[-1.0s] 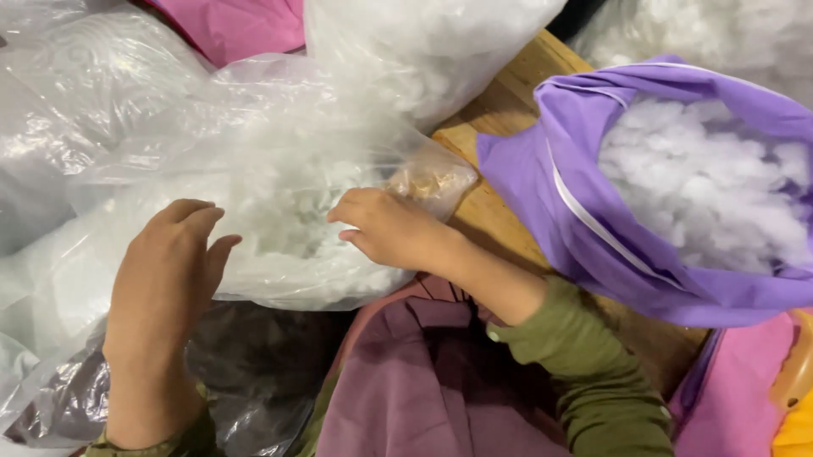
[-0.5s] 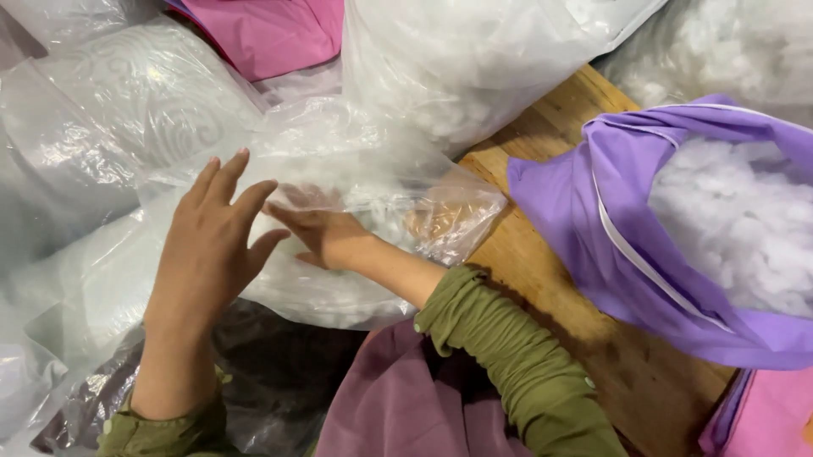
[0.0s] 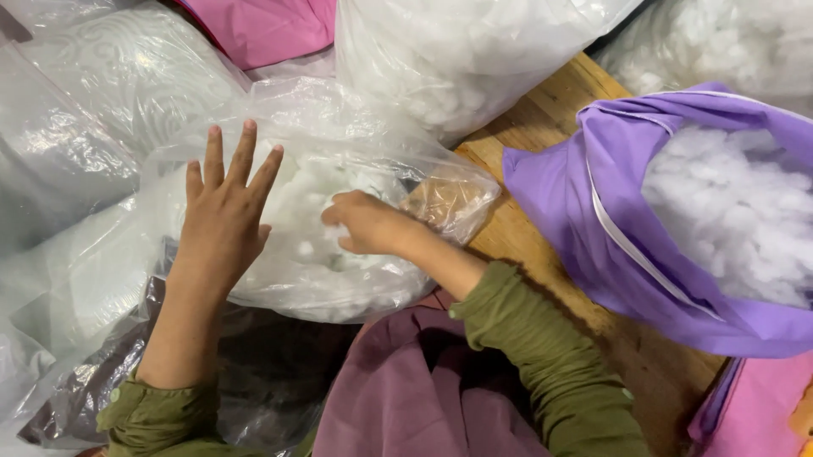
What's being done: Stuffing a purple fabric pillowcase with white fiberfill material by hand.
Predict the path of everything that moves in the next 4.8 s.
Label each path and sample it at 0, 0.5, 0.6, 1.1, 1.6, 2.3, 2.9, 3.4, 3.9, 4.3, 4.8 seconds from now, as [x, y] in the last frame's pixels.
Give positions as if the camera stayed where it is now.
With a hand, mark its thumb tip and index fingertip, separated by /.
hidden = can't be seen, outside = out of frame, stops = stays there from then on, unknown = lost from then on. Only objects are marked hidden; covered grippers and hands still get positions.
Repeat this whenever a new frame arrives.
purple fabric pillowcase: [680, 222] [680, 222] [680, 222] [680, 222] [680, 222] [680, 222] [680, 222] [680, 222] [680, 222] [680, 222] [802, 205]
handful of white fiberfill: [324, 222] [381, 184] [409, 179] outside outside outside outside hidden hidden hidden hidden
left hand: [263, 234]/[277, 152] [404, 263]/[382, 136] [432, 241]/[426, 137] outside [737, 177]/[801, 172] [727, 162]/outside [798, 127]/outside [691, 138]/[716, 123] [700, 186]/[727, 176] [761, 161]/[779, 129] [787, 94]/[785, 55]
right hand: [345, 245]/[332, 231] [397, 215]/[401, 216] [415, 224]/[412, 222] outside outside outside outside [742, 241]/[755, 200] [720, 215]/[734, 194] [791, 229]/outside outside

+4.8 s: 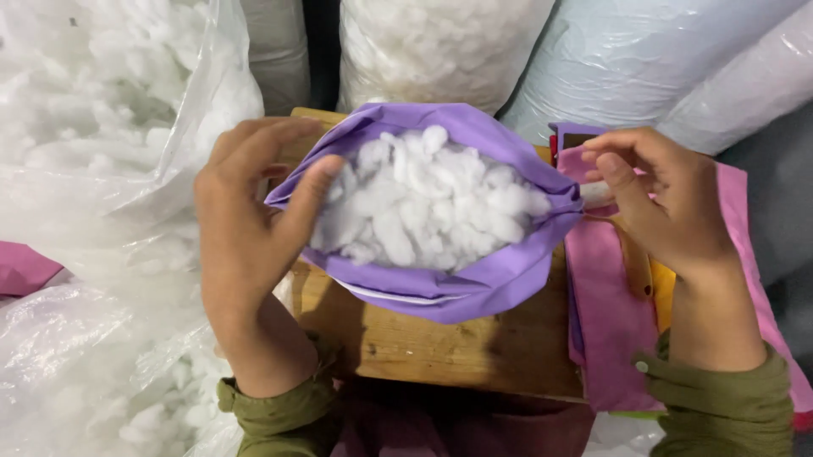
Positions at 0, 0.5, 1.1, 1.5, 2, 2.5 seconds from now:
left hand: [334, 158]/[320, 126] [304, 205]/[316, 172] [319, 194]/[301, 157] [409, 202]/[415, 175] [412, 207]/[410, 184] [402, 218]/[433, 158]
right hand: [602, 154]/[583, 151] [634, 133]/[569, 145] [558, 149]/[551, 149] [518, 188]/[505, 169] [503, 254]/[492, 224] [432, 248]/[424, 214]

